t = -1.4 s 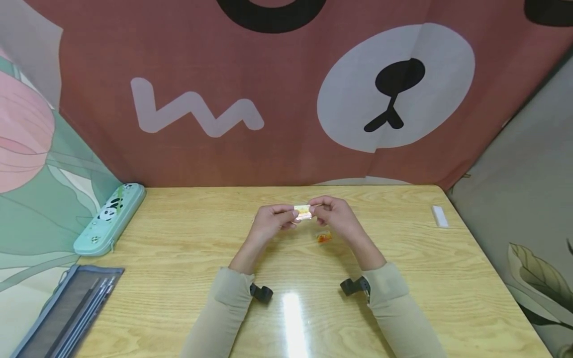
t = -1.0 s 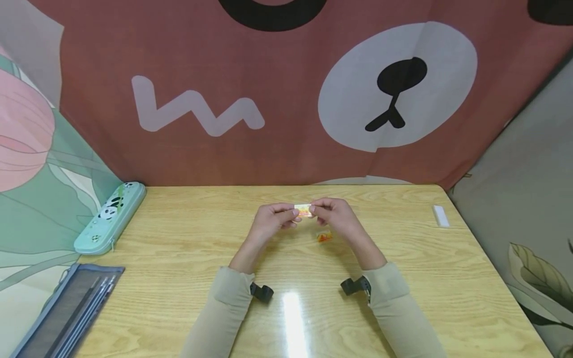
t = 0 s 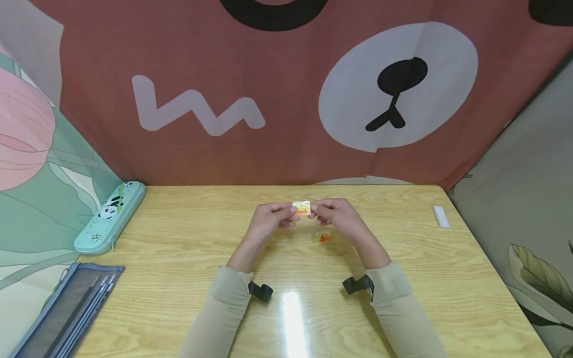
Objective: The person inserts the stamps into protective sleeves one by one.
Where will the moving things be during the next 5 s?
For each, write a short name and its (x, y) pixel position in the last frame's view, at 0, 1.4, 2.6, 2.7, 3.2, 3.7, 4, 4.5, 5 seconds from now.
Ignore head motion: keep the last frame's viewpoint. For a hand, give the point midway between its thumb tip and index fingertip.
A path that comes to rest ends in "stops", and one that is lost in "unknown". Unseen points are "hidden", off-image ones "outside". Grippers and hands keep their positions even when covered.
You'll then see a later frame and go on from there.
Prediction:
left hand: (299, 208) (302, 211) (305, 208) (301, 206) (298, 208) (300, 214) (300, 216) (305, 212) (315, 213)
right hand: (312, 208) (311, 211) (313, 205) (314, 204) (327, 219) (329, 230) (327, 233) stops

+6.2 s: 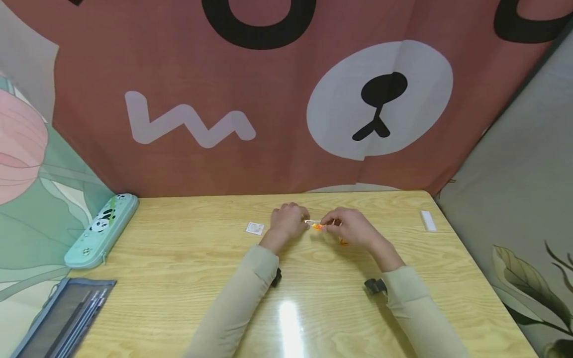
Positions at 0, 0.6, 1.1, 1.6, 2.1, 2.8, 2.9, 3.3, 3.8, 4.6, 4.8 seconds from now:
orange and yellow stamp: (319, 227) (319, 210) (311, 202) stops
clear plastic stamp sleeve: (312, 222) (298, 207) (290, 197) (293, 200) (288, 202) (293, 206) stops
left hand: (312, 224) (296, 210) (288, 204) stops
right hand: (324, 228) (323, 212) (316, 202) stops

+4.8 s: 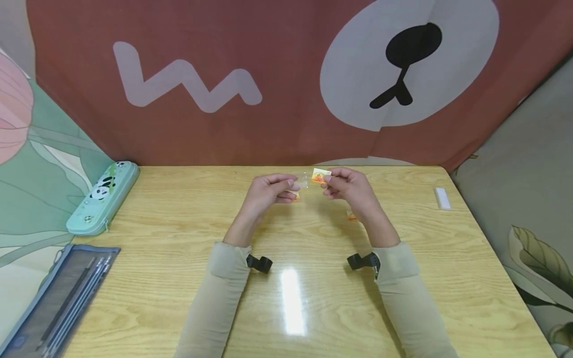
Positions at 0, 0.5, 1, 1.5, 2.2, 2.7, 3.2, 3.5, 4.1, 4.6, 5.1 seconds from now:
orange and yellow stamp: (321, 177) (318, 180) (316, 181) (315, 182) (314, 184) (310, 186) stops
right hand: (327, 177) (324, 180) (323, 181) (322, 181) (320, 183) (318, 185) (319, 182) (320, 183) (319, 184) stops

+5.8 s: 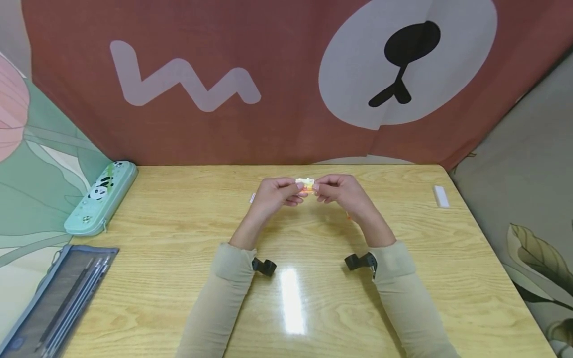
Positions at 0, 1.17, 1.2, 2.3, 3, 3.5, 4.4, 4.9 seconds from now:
orange and yellow stamp: (305, 186) (313, 186) (313, 186) (318, 192) (314, 195) stops
clear plastic stamp sleeve: (305, 186) (313, 186) (313, 186) (318, 192) (314, 195) stops
left hand: (307, 187) (314, 188) (314, 188) (318, 189) (322, 192) (343, 191) (356, 195) (350, 197)
right hand: (316, 186) (324, 183) (325, 183) (365, 202) (368, 207) (365, 213) (360, 218) (362, 220)

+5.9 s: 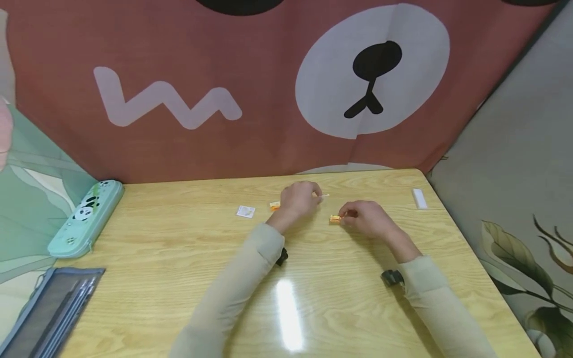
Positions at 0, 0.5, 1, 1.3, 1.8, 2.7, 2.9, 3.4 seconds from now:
orange and yellow stamp: (336, 219) (329, 198) (311, 193) stops
clear plastic stamp sleeve: (321, 196) (292, 191) (285, 192) (282, 194) (281, 194) (283, 194) stops
left hand: (324, 198) (301, 192) (287, 186) (286, 194) stops
right hand: (343, 219) (333, 200) (316, 190) stops

